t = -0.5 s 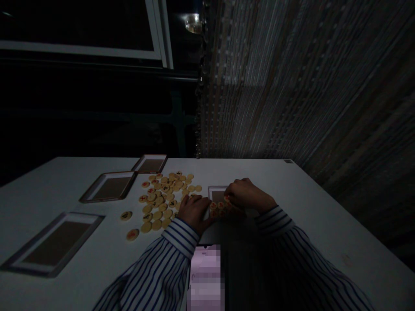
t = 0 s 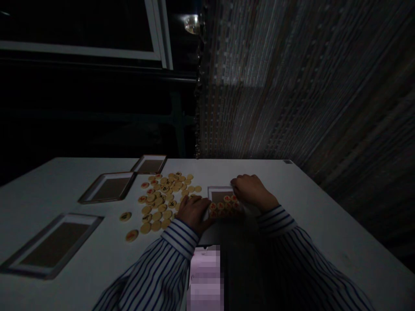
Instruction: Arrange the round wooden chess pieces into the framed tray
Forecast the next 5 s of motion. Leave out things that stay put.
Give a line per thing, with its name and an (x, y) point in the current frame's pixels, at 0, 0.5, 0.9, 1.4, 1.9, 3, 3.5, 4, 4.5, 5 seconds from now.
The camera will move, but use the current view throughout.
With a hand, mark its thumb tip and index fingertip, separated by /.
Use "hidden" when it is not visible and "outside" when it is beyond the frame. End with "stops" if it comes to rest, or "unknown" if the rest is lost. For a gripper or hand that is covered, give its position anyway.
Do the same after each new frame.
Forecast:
left hand: (213, 220)/(212, 203) (212, 220)/(211, 203) (211, 222)/(210, 205) (202, 216)/(204, 215) (206, 221)/(207, 219) (197, 211)/(200, 208) (195, 203)/(195, 201) (192, 200)/(191, 194) (194, 200)/(196, 197) (191, 197)/(195, 195)
right hand: (236, 186)/(236, 188) (238, 188)/(237, 190) (238, 187)/(237, 188) (236, 195)/(233, 191) (241, 198)/(236, 191) (241, 200)/(237, 193) (242, 200)/(237, 193) (244, 199)/(240, 192) (238, 204)/(235, 200) (245, 198)/(239, 193)

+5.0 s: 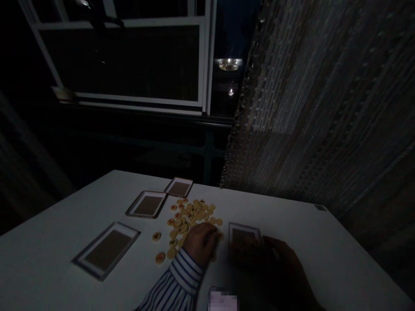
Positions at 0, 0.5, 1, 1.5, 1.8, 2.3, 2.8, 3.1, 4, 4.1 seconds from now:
round wooden chess piece with red character: hidden hidden hidden hidden hidden (178, 202) (176, 204) (174, 205) (200, 219) (207, 222)
left hand: (214, 233)/(218, 231) (171, 206)/(173, 204) (173, 210)/(177, 205) (172, 209)/(176, 205) (171, 209)/(176, 204) (171, 206)/(175, 202) (174, 203)/(177, 202) (173, 204)/(175, 202) (199, 217)/(199, 215) (207, 220)/(207, 218)
right hand: (268, 247)/(262, 238) (238, 222)/(230, 219) (193, 202)/(193, 203) (179, 204)/(184, 204) (180, 206)/(183, 205) (178, 204)/(179, 202) (176, 206)/(175, 203) (191, 200)/(190, 194) (229, 206)/(226, 202) (236, 208)/(232, 204)

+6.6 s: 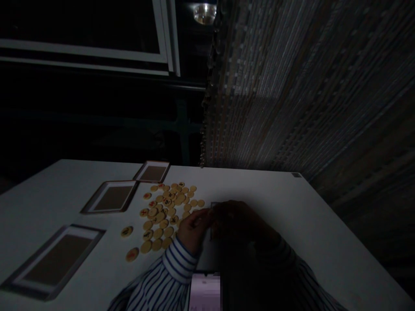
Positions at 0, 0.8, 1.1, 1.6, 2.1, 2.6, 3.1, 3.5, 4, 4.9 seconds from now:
left hand: (212, 216)/(211, 211) (211, 217)/(213, 215) (208, 215)/(209, 213) (210, 216)/(210, 213) (209, 218)/(210, 214) (207, 222)/(212, 216) (207, 225)/(213, 217) (208, 226)/(214, 219) stops

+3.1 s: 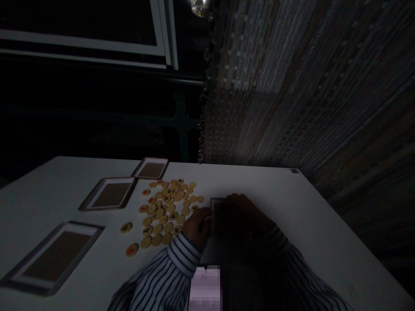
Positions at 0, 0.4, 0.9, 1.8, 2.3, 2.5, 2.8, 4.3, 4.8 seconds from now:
right hand: (222, 215)/(224, 212) (222, 216)/(224, 213) (222, 218)/(223, 215) (224, 218)/(225, 216) (225, 218)/(226, 217) (224, 219)/(226, 217) (226, 217)/(227, 215) (240, 205)/(237, 204) (244, 206)/(241, 203)

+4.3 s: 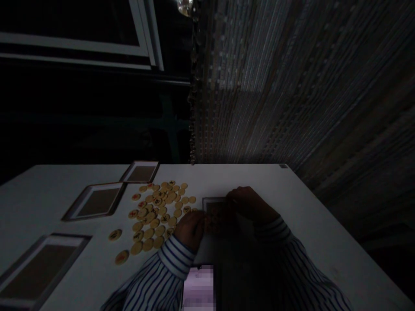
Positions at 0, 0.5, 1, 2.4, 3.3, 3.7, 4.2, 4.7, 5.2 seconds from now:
left hand: (200, 221)/(206, 216) (202, 223)/(206, 216) (200, 222)/(204, 215) (107, 228)/(109, 219) (130, 204)/(135, 194) (137, 200)/(141, 194) (140, 197)/(142, 192) (136, 195)/(139, 189) (137, 196)/(140, 186)
right hand: (231, 202)/(229, 202) (236, 203)/(233, 200) (232, 202)/(230, 201) (194, 192)/(189, 190) (155, 190)/(151, 191) (156, 189)/(153, 192) (156, 190)/(152, 191) (157, 189)/(153, 190) (162, 186)/(158, 187)

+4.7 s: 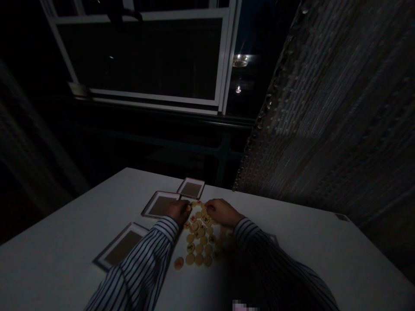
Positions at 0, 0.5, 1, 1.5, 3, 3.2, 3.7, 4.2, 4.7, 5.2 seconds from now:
round wooden chess piece with red character: (189, 208) (193, 208) (203, 212) (218, 214) (256, 227) (257, 227) stops
left hand: (189, 209)/(190, 204) (192, 211)/(194, 202) (202, 215)/(204, 206) (218, 217)/(220, 208) (257, 229)/(257, 216) (257, 229)/(260, 217) (259, 233)/(258, 218) (263, 228)/(260, 224) (260, 225)/(258, 223) (258, 225)/(259, 223)
right hand: (210, 209)/(204, 208) (217, 208)/(211, 207) (227, 212)/(220, 210) (243, 219)/(235, 213) (271, 227)/(265, 227) (267, 228)/(261, 226) stops

